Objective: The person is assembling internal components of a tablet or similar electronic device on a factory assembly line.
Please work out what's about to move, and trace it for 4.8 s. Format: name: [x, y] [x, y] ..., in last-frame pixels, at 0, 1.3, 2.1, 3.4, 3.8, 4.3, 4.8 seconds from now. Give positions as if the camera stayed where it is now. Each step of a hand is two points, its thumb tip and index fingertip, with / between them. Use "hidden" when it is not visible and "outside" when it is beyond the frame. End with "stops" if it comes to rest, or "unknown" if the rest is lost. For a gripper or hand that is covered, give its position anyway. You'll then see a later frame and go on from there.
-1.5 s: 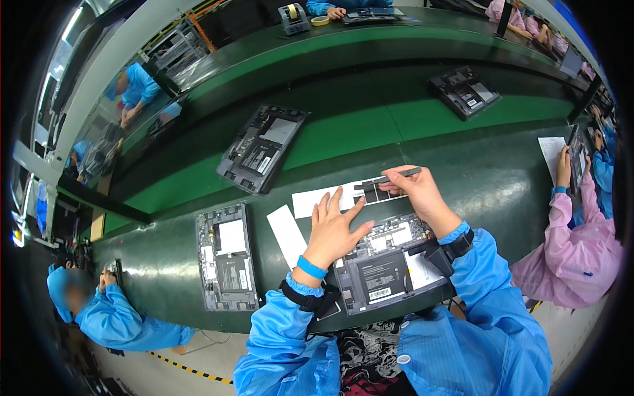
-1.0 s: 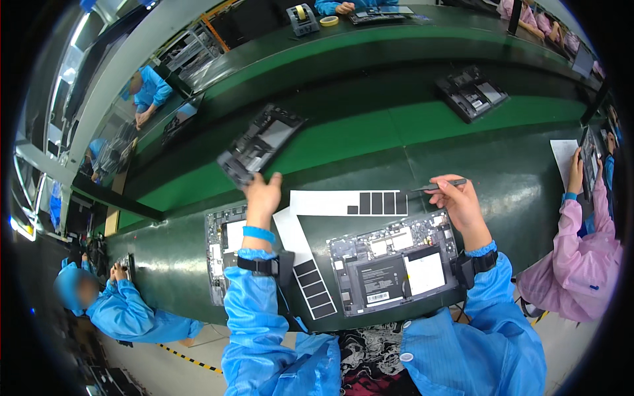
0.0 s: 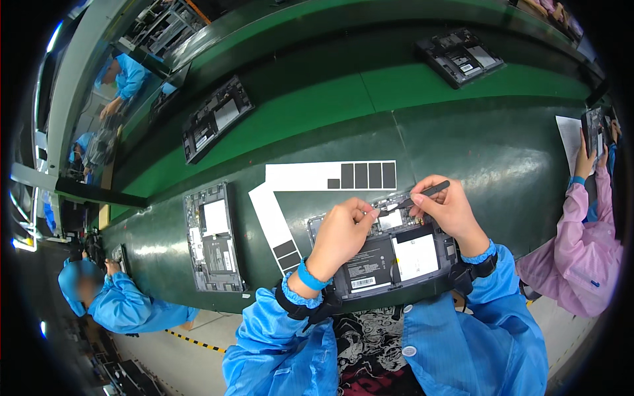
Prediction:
black tweezers: [422, 195] [418, 199] [405, 233] [322, 227] [320, 231] [325, 231] [400, 208]
left hand: [374, 212]/[367, 215] [377, 208]/[360, 221] [290, 266]/[282, 256] [317, 262]/[296, 241] [318, 261]/[297, 239] [317, 260]/[296, 239] [330, 286]/[323, 263]
right hand: [414, 196]/[413, 194] [410, 201]/[407, 200] [393, 233]/[388, 228] [314, 230]/[315, 224] [315, 233]/[312, 227] [316, 237]/[313, 233] [395, 209]/[390, 200]

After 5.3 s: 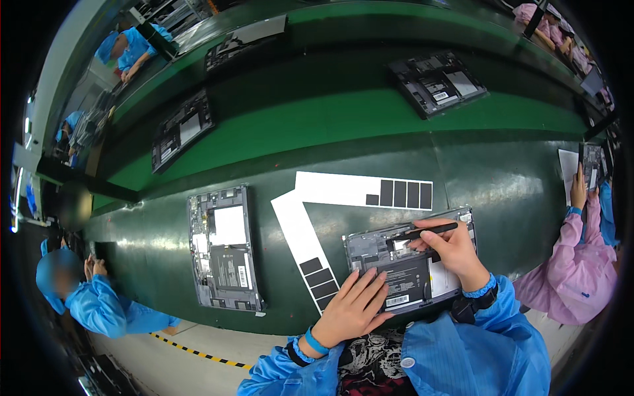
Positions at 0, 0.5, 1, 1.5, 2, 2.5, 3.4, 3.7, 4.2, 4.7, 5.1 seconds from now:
black tweezers: [428, 232] [428, 231] [427, 231] [347, 248] [348, 249] [476, 220] [472, 214] [472, 215] [471, 215] [477, 202] [475, 237]
left hand: [389, 313]/[386, 287] [405, 296]/[399, 263] [400, 287]/[392, 260] [340, 280]/[314, 257] [341, 278]/[314, 254] [355, 277]/[346, 257] [449, 282]/[451, 269] [447, 284]/[451, 270] [450, 280]/[455, 250] [453, 273]/[453, 242] [361, 309]/[337, 276]
right hand: [422, 232]/[414, 223] [422, 232]/[414, 225] [423, 232]/[415, 224] [340, 252]/[341, 243] [340, 253]/[335, 247] [474, 218]/[466, 212] [467, 215]/[460, 212] [465, 215]/[460, 213] [465, 215]/[459, 213] [476, 202]/[469, 195] [469, 255]/[475, 233]

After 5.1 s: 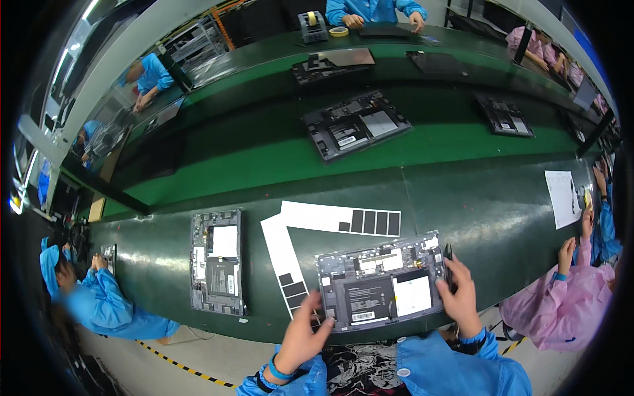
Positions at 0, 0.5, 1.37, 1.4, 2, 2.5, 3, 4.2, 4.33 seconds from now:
black tweezers: [449, 263] hidden hidden hidden hidden [454, 266] [379, 212] stops
open tablet chassis: [382, 283] [297, 176] [211, 160] stops
open tablet chassis: [356, 125] [356, 125] [350, 130] [348, 131] [385, 191] [380, 282] stops
left hand: [333, 322]/[314, 292] [305, 295]/[291, 273] [322, 304]/[312, 282] [321, 303]/[311, 281] [319, 302]/[292, 273] [338, 328]/[321, 301] [355, 249]/[348, 223] [360, 251]/[351, 227] [360, 250]/[351, 227]
right hand: [443, 280]/[449, 259] [373, 158]/[378, 139] [384, 116]/[390, 107] [381, 118]/[387, 109] [453, 188]/[455, 164] [440, 282]/[447, 262] [370, 207]/[369, 211] stops

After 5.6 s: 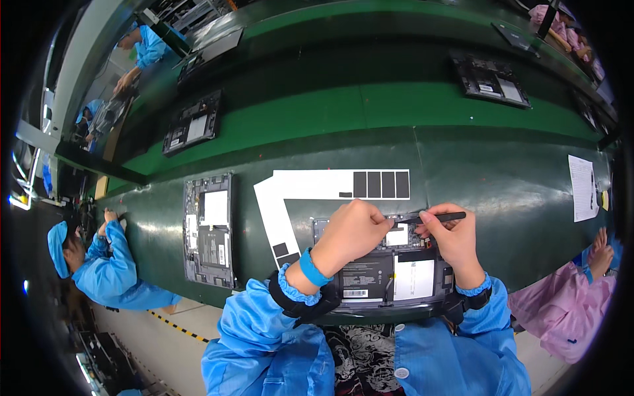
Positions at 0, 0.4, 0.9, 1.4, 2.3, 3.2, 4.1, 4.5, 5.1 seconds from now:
black tweezers: [438, 218] [434, 220] [433, 221] [436, 212] [315, 235] [414, 225] [405, 229] [405, 227] [403, 222]
left hand: [390, 222]/[378, 227] [390, 225]/[377, 228] [389, 223]/[375, 233] [387, 224]/[367, 241] [311, 271]/[284, 244] [326, 286]/[306, 253] [365, 304]/[367, 272] [374, 293]/[369, 257] [384, 281]/[371, 246]
right hand: [422, 215]/[422, 215] [419, 219]/[419, 217] [417, 218]/[418, 218] [427, 206]/[426, 206] [301, 236]/[309, 230] [407, 218]/[405, 215] [394, 226]/[391, 221] [394, 224]/[391, 219] [395, 215]/[391, 213]

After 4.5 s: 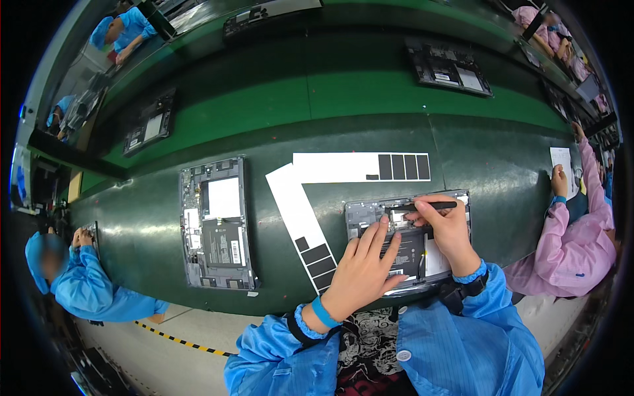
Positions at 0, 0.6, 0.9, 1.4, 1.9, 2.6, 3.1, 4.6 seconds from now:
black tweezers: [428, 206] [426, 201] [399, 217] [331, 228] [362, 227] [472, 200] [468, 205] [470, 207]
left hand: [402, 273]/[396, 237] [408, 260]/[395, 227] [332, 259]/[312, 243] [327, 258]/[299, 236] [326, 257]/[300, 237] [449, 255]/[448, 236] [445, 264]/[445, 257] [446, 264]/[444, 256]
right hand: [418, 203]/[413, 200] [420, 195]/[413, 194] [383, 216]/[381, 213] [319, 231]/[322, 225] [344, 231]/[341, 226] [465, 197]/[460, 197] [460, 204]/[455, 204] [463, 205]/[456, 205]

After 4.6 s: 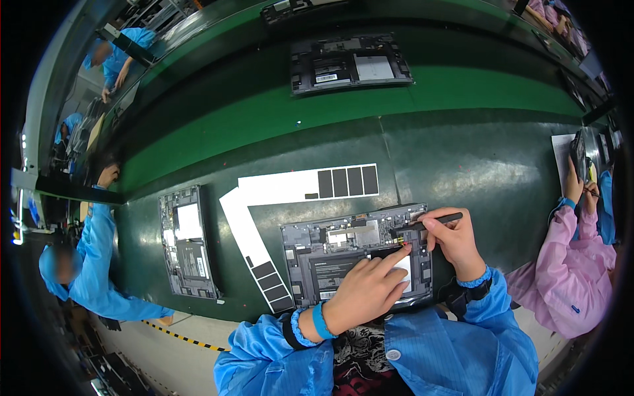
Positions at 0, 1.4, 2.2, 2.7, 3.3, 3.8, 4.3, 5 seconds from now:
black tweezers: [436, 221] [454, 220] hidden hidden hidden [453, 225] [360, 170] [358, 179]
open tablet chassis: [357, 260] [357, 260] [190, 125] [140, 152] stops
open tablet chassis: [351, 63] [351, 63] [351, 63] [315, 71] [331, 82] [366, 251] [356, 261] [356, 261]
left hand: [402, 285]/[401, 276] [330, 293]/[314, 264] [292, 278]/[279, 256] [294, 281]/[284, 259] [284, 277]/[275, 259] [309, 252]/[298, 226] [326, 213]/[312, 182] [329, 213]/[313, 182]
right hand: [426, 219]/[420, 218] [461, 230]/[456, 215] [238, 100]/[252, 78] [367, 64]/[389, 52] [414, 67]/[420, 40] [440, 244]/[444, 227] [350, 169]/[352, 171] [350, 177]/[349, 173]

